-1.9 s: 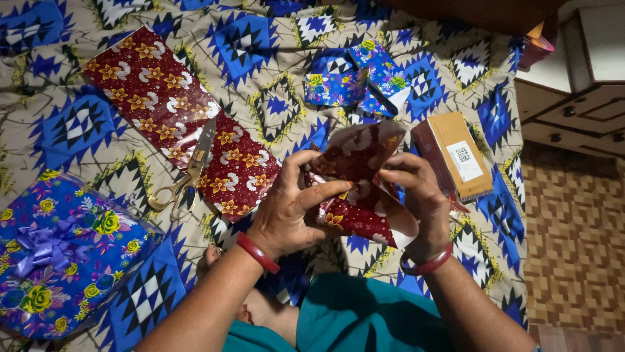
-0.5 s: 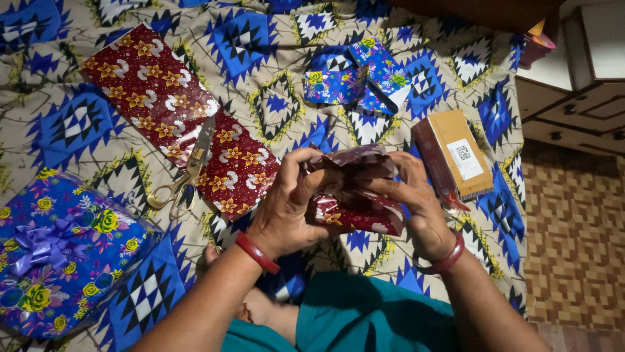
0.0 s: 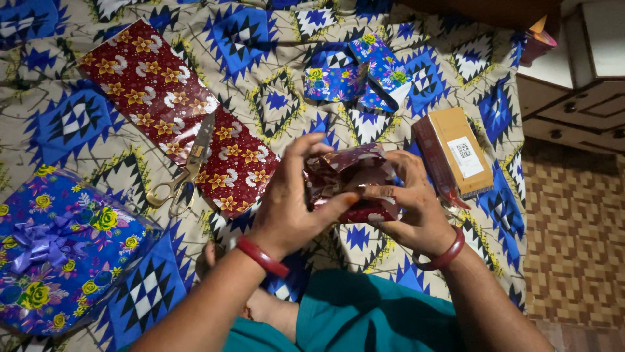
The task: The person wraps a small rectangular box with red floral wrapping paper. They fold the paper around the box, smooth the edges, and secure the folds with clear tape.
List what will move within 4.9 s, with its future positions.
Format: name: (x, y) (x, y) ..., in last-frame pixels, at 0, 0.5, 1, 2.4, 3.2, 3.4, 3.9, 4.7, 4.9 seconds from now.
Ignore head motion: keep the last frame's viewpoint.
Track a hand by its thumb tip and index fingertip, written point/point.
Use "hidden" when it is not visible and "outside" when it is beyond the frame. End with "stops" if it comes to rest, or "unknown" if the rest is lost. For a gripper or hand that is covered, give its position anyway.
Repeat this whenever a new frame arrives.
red floral wrapping paper sheet: (353, 184) (352, 186) (352, 189) (352, 188) (351, 185) (353, 178) (354, 168) (360, 165) (362, 165)
left hand: (354, 203)/(319, 134) (361, 185)/(337, 135) (345, 194)/(335, 147) (340, 196)/(349, 172) (335, 200)/(348, 192) (339, 206)/(343, 184) (350, 228)/(342, 204) (349, 205)/(355, 175) (351, 207)/(359, 178)
right hand: (365, 223)/(363, 190) (359, 230)/(356, 202) (356, 234)/(351, 205) (360, 201)/(376, 147) (367, 193)/(360, 180) (361, 226)/(360, 176) (361, 198)/(354, 184) (451, 155)/(440, 155) (428, 152)/(416, 142)

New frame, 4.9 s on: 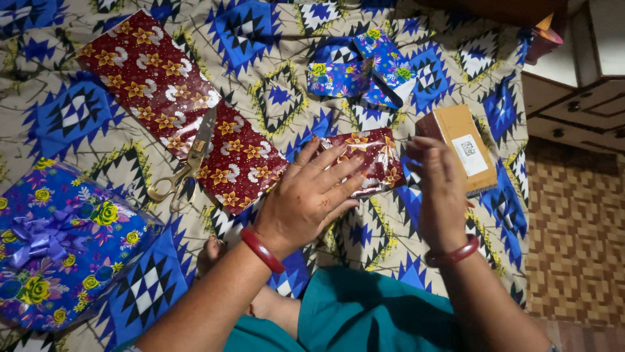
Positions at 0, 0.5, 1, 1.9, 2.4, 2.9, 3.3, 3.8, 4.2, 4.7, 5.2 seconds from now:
red floral wrapping paper sheet: (365, 162) (362, 164) (352, 180) (343, 119) (354, 125) (370, 172) (355, 172) (353, 179) (357, 182) (360, 189) (361, 186)
left hand: (354, 204)/(363, 175) (350, 206)/(362, 177) (288, 145)/(272, 159) (326, 182)/(296, 149) (358, 238)/(304, 122) (315, 193)/(317, 124) (339, 210)/(313, 144) (356, 225)/(324, 131) (355, 219)/(333, 144) (360, 230)/(328, 131) (358, 226)/(330, 134)
right hand: (432, 150)/(420, 140) (374, 176)/(388, 144) (381, 192)/(391, 159) (405, 221)/(416, 150) (402, 207)/(422, 145) (402, 197)/(404, 157) (376, 181)/(381, 170) (367, 193)/(376, 170) (378, 219)/(395, 138) (396, 180)/(396, 152) (423, 196)/(429, 179)

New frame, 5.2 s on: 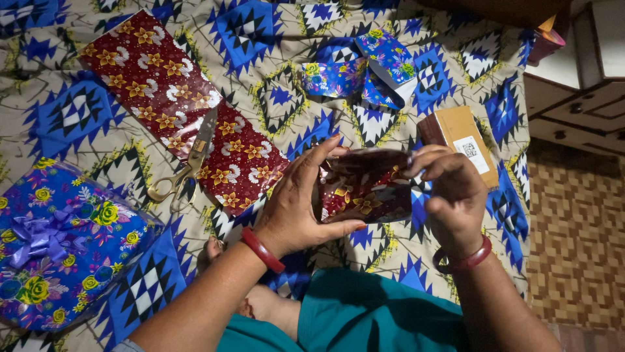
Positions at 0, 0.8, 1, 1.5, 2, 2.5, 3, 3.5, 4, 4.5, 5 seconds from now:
red floral wrapping paper sheet: (364, 187) (362, 188) (361, 188) (366, 182) (366, 178) (372, 191) (375, 192) (375, 190) (372, 186) stops
left hand: (360, 227)/(333, 134) (357, 227)/(336, 137) (360, 230)/(341, 145) (356, 227)/(374, 187) (361, 217)/(379, 197) (365, 235)/(354, 203) (364, 238)/(355, 212) (359, 236)/(365, 214) (364, 230)/(355, 198) (370, 232)/(370, 191) (372, 236)/(362, 204)
right hand: (427, 198)/(433, 180) (380, 236)/(383, 199) (377, 229)/(384, 201) (395, 217)/(384, 200) (402, 226)/(385, 205) (415, 201)/(430, 172) (407, 206)/(392, 185) (397, 187)/(404, 163) (402, 207)/(432, 183) (380, 202)/(413, 150) (406, 191)/(409, 162)

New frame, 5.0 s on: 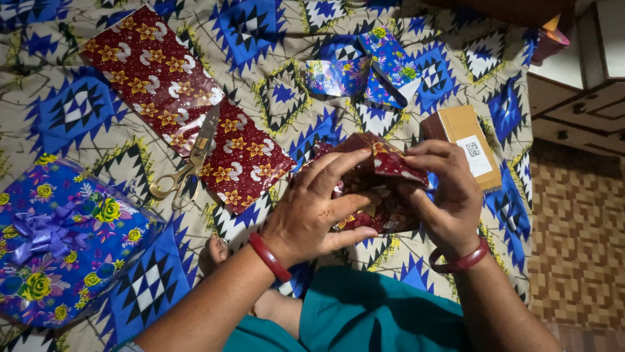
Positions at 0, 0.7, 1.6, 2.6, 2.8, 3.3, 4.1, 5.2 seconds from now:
red floral wrapping paper sheet: (378, 184) (370, 183) (376, 175) (372, 179) (371, 177) (378, 181) (348, 165) (369, 169)
left hand: (373, 235)/(363, 203) (368, 225)/(357, 191) (369, 225)/(352, 160) (359, 222)/(343, 186) (355, 203)/(340, 191) (357, 206)/(353, 165) (321, 181)/(287, 169) (324, 201)/(319, 162)
right hand: (407, 189)/(411, 160) (394, 197)/(387, 178) (437, 168)/(441, 155) (390, 186)/(404, 180) (389, 187)/(402, 181) (422, 156)/(392, 162) (384, 189)/(390, 148) (377, 198)/(391, 186)

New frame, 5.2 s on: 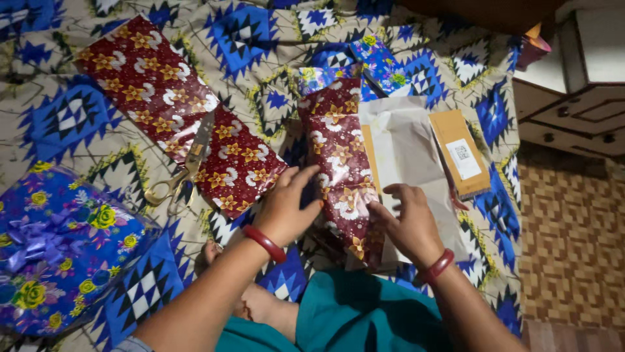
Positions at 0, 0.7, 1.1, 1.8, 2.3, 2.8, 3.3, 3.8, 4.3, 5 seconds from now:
red floral wrapping paper sheet: (363, 171) (355, 177) (329, 177) (328, 179) (339, 179) (338, 179) (348, 180) (351, 180) (342, 179) (354, 181)
taped brown cardboard box: (369, 161) (342, 172) (345, 171) (343, 171) stops
left hand: (320, 204)/(314, 165) (261, 174)/(279, 121) (289, 206)/(271, 152) (301, 246)/(302, 197) (312, 244)/(310, 187) (309, 244)/(309, 187) (307, 237)/(303, 183) (315, 254)/(333, 199) (262, 177)/(241, 155) (276, 181)/(260, 195)
right hand: (372, 199)/(386, 188) (373, 189)/(386, 173) (374, 187)/(372, 189) (372, 188)/(370, 179) (371, 186)/(366, 178) (370, 185)/(366, 176) (386, 175)/(379, 173) (356, 204)/(348, 176) stops

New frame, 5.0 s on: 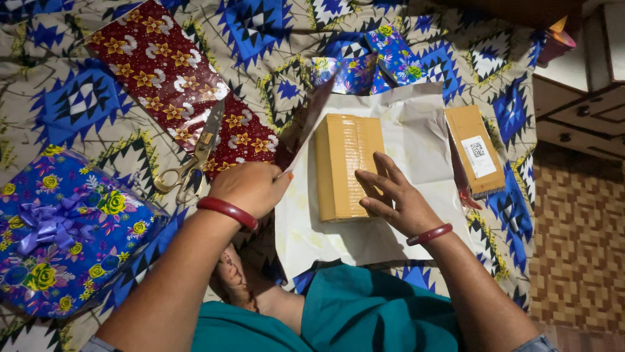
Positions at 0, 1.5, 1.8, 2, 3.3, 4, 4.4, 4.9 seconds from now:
taped brown cardboard box: (351, 167) (351, 167) (352, 169) (351, 169) (372, 161) (372, 161) hidden hidden
left hand: (287, 175)/(271, 189) (247, 146)/(296, 141) (305, 168)/(331, 169) (322, 171)/(332, 168) (339, 196)/(332, 179) (335, 202)/(333, 178) (344, 194)/(339, 156) (340, 202)/(338, 163)
right hand: (364, 203)/(360, 173) (365, 204)/(362, 174) (364, 206)/(361, 176) (364, 206)/(360, 175) (388, 174)/(386, 161) (349, 85)/(360, 80) (366, 93)/(379, 91) (346, 120)/(375, 82)

